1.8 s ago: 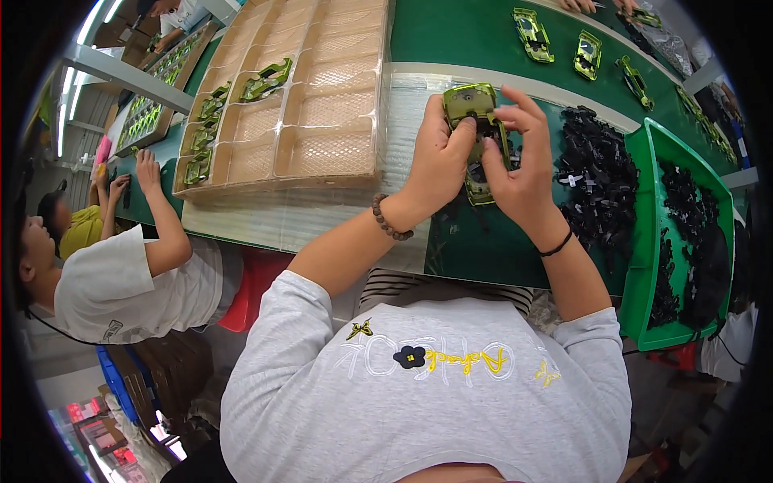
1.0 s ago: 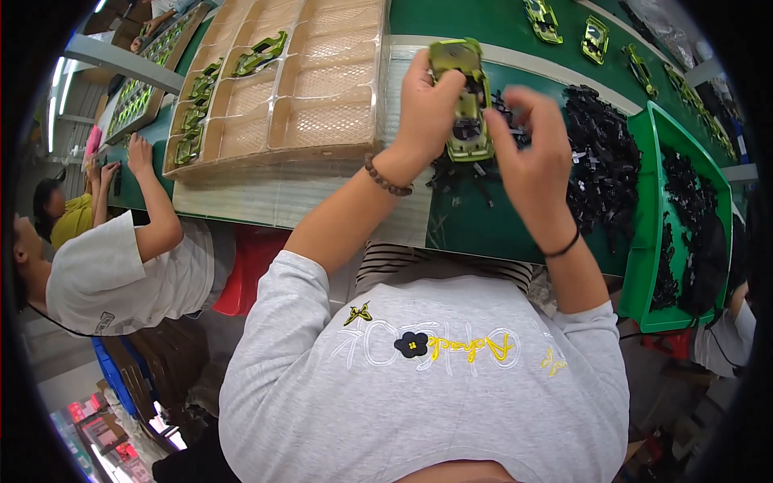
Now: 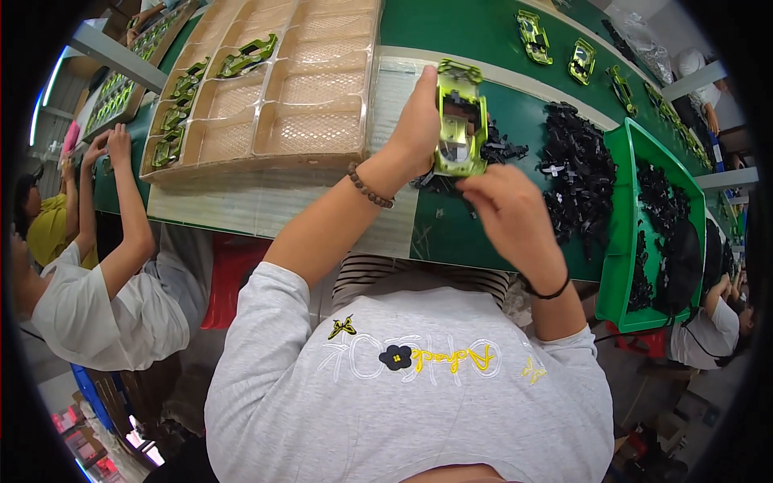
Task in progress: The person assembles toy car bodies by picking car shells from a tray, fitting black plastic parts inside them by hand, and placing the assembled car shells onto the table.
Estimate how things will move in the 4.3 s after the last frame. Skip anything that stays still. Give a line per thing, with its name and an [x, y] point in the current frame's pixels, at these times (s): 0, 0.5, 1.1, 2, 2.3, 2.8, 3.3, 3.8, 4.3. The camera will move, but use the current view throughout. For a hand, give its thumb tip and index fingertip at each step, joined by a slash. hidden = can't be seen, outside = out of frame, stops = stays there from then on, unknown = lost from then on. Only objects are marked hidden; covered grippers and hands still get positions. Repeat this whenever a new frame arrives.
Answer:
green toy car shell: [459, 118] [504, 136] [488, 138] [490, 12] [528, 17] stops
green toy car shell: [248, 57] [248, 57] [248, 57] [257, 56] [248, 52] [240, 19] [405, 50] [415, 60] [468, 104]
black plastic insert: [459, 106] [481, 121] [489, 128] hidden hidden hidden hidden hidden hidden
thin black plastic strip: [459, 184] [489, 79] [498, 85] hidden hidden hidden hidden hidden hidden
black plastic insert: hidden hidden hidden hidden hidden hidden hidden [544, 104] [504, 103]
left hand: [428, 68]/[472, 90] [462, 88]/[489, 90] [477, 96]/[496, 103] [255, 59]/[258, 69] [247, 50]/[244, 63] [228, 24]/[237, 29] [409, 28]/[443, 36] [449, 79]/[429, 33] [452, 106]/[445, 83]
right hand: [473, 196]/[468, 190] [501, 87]/[498, 71] [507, 93]/[513, 84] [508, 30]/[505, 34] [517, 79]/[514, 68] [514, 148]/[526, 140] [523, 151]/[520, 142] [543, 119]/[543, 98] [510, 111]/[495, 96]

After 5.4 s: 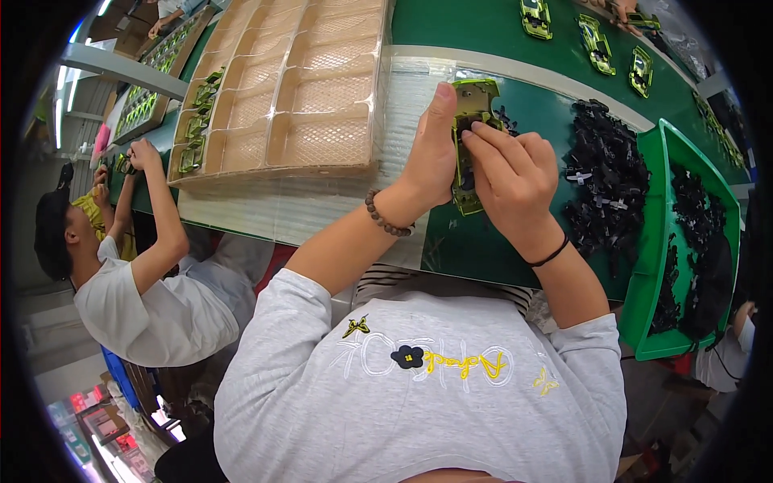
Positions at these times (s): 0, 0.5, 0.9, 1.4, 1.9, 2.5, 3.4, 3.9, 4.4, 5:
green toy car shell: [473, 145] [470, 143] [475, 147] [471, 147] [473, 147] [480, 143] [487, 148] [430, 96] [498, 154] [503, 166]
black plastic insert: [471, 124] [468, 126] [476, 124] [470, 125] [471, 124] [478, 123] [488, 130] [426, 86] [504, 135] [512, 149]
thin black plastic strip: hidden hidden hidden hidden hidden hidden hidden [483, 204] [514, 105] [524, 104]
left hand: [435, 84]/[492, 112] [432, 79]/[497, 111] [443, 83]/[496, 113] [439, 86]/[486, 105] [430, 87]/[493, 113] [475, 117]/[474, 94] [480, 114]/[480, 95] [395, 67]/[449, 68] [471, 95]/[517, 127] [494, 110]/[520, 135]
right hand: [484, 153]/[472, 135] [487, 151]/[476, 136] [489, 148]/[478, 132] [483, 149]/[474, 133] [485, 147]/[476, 133] [492, 145]/[484, 134] [502, 118]/[498, 101] [489, 220]/[488, 208] [538, 123]/[545, 102] [536, 107]/[537, 95]

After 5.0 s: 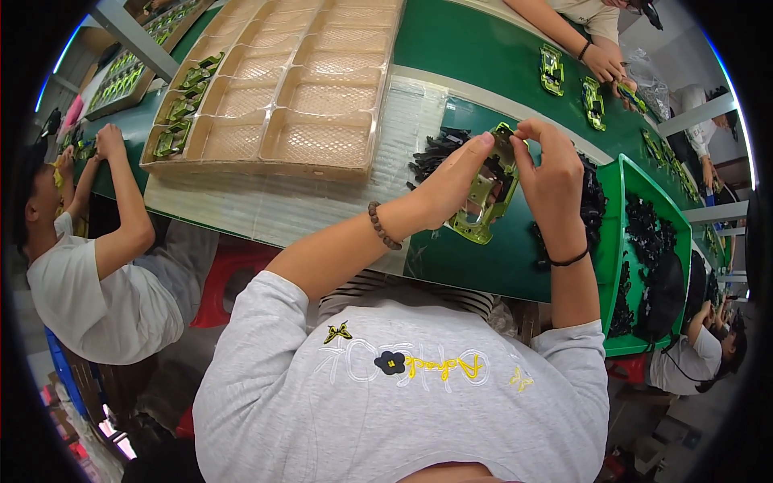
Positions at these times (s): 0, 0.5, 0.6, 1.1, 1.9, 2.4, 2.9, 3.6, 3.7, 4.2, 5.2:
green toy car shell: [488, 184] [498, 112] [496, 71] [516, 50] [535, 59] stops
green toy car shell: [172, 142] [172, 142] [172, 142] [179, 145] [500, 174] [487, 157] [465, 159] [455, 151] [452, 149] [464, 160] [462, 161]
black plastic insert: hidden hidden hidden hidden hidden hidden [511, 183] [509, 169] [529, 147] [464, 140] [466, 141]
left hand: [487, 135]/[501, 159] [339, 82]/[329, 80] [228, 92]/[222, 94] [172, 136]/[176, 139] [506, 154]/[519, 152] [491, 180]/[491, 134] [457, 95]/[495, 136] [433, 88]/[489, 130] [427, 89]/[485, 125] [446, 103]/[490, 132] [460, 135]/[466, 126]
right hand: [522, 137]/[526, 127] [530, 89]/[523, 84] [537, 71]/[533, 69] [535, 52]/[532, 58] [523, 182]/[524, 162] [527, 185]/[531, 177] [524, 194]/[517, 181] [519, 181]/[520, 169] [527, 161]/[525, 144] [476, 170]/[464, 151] [476, 158]/[476, 146]

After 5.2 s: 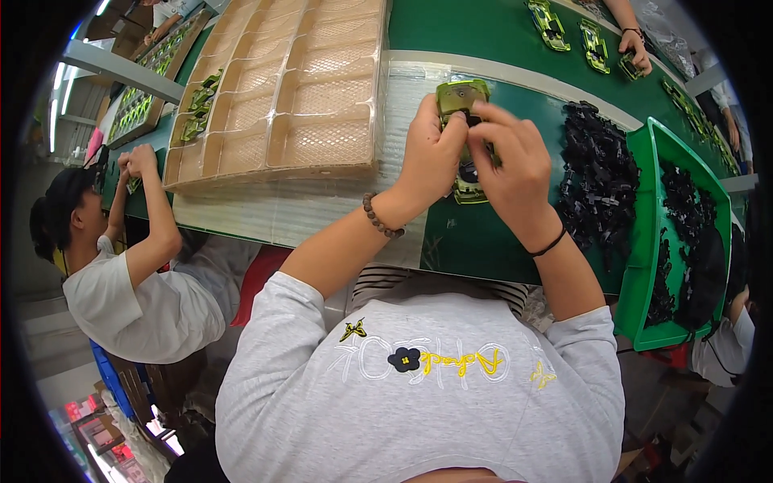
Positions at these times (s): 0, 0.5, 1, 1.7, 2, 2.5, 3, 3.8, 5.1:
green toy car shell: [467, 141] [478, 148] [424, 112] [463, 152] [458, 144] [462, 148] [470, 162] [503, 35] [558, 30]
black plastic insert: [470, 120] [477, 128] [424, 92] [465, 132] [460, 125] [463, 128] [477, 146] hidden hidden
thin black plastic strip: hidden hidden [458, 194] [522, 140] [522, 140] [545, 146] [472, 100] hidden hidden
left hand: [463, 114]/[469, 103] [471, 118]/[473, 107] [414, 78]/[423, 68] [457, 95]/[487, 119] [445, 85]/[480, 110] [449, 86]/[486, 116] [450, 96]/[498, 117] [240, 79]/[238, 83] [208, 128]/[209, 128]
right hand: [482, 137]/[479, 123] [483, 115]/[475, 102] [462, 202]/[464, 190] [524, 148]/[522, 137] [534, 141]/[534, 135] [552, 148]/[549, 137] [495, 119]/[481, 99] [545, 47]/[545, 42] [425, 52]/[419, 48]

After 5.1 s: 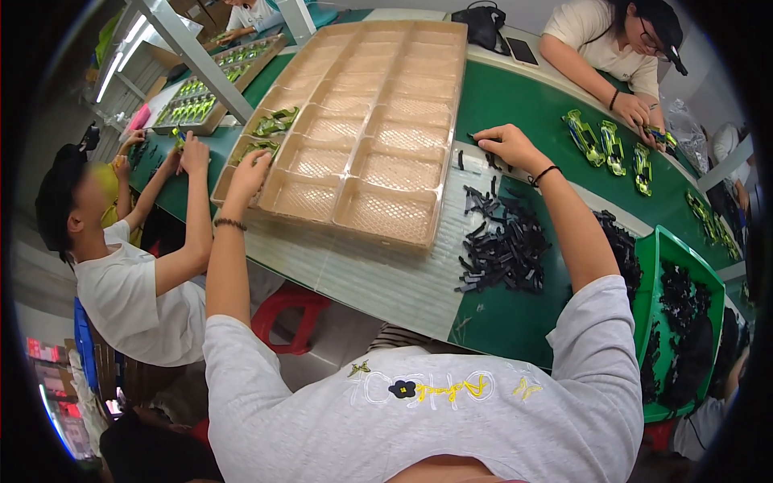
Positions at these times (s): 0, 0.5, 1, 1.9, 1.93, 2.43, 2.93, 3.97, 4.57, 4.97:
green toy car shell: [258, 150] [259, 165] [262, 139] [322, 207] [321, 204] [443, 206] [506, 205] [504, 220] [503, 229] [503, 231]
black plastic insert: hidden hidden hidden hidden hidden hidden [590, 205] [533, 223] [505, 210] [505, 211]
left hand: [269, 158]/[267, 157] [268, 161]/[263, 171] [258, 154]/[260, 151] [314, 209]/[338, 205] [312, 207]/[336, 202] [459, 195]/[477, 177] [498, 194]/[518, 188] [480, 178]/[512, 183] [485, 191]/[515, 195] [492, 199]/[507, 189]
right hand: [480, 145]/[476, 140] [475, 179]/[469, 166] [457, 186]/[462, 170] [470, 122]/[466, 121] [473, 123]/[469, 122] [560, 200]/[559, 188] [602, 214]/[590, 200] [552, 225]/[548, 213] [511, 239]/[503, 218] [506, 239]/[506, 219]

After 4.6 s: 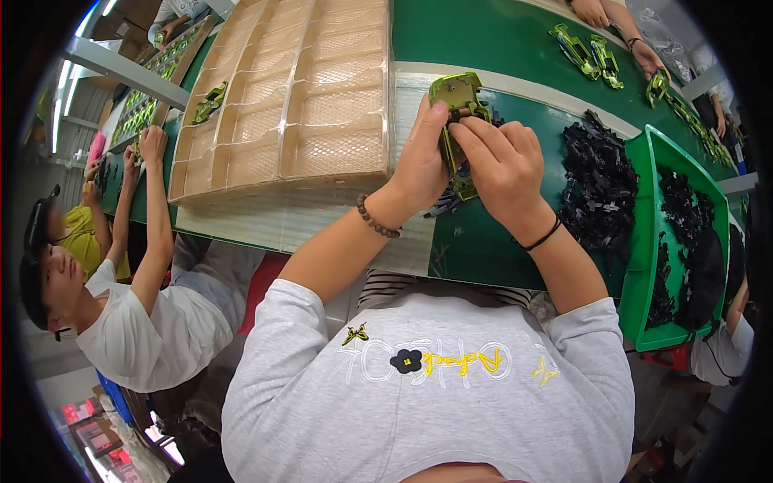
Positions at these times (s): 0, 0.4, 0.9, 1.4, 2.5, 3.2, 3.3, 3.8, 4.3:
green toy car shell: [460, 135] [460, 137] [459, 144] [468, 150] [462, 138] [476, 160] [477, 164] [479, 167] [483, 169]
black plastic insert: [460, 116] [460, 116] [460, 124] [468, 131] [459, 122] [473, 145] [475, 150] [478, 152] [481, 154]
thin black plastic strip: hidden hidden hidden hidden [530, 159] [474, 103] [473, 103] [477, 107] [479, 108]
left hand: [432, 99]/[470, 100] [442, 106]/[459, 93] [451, 120]/[459, 103] [459, 122]/[464, 111] [437, 97]/[477, 104] [442, 97]/[492, 117] [442, 99]/[495, 120] [445, 106]/[496, 127] [453, 106]/[498, 128]
right hand: [476, 147]/[459, 125] [469, 148]/[462, 124] [471, 151]/[463, 133] [481, 127]/[491, 97] [549, 172]/[536, 165] [495, 124]/[482, 108] [496, 117]/[485, 103] [500, 121]/[491, 109] [499, 111]/[493, 97]

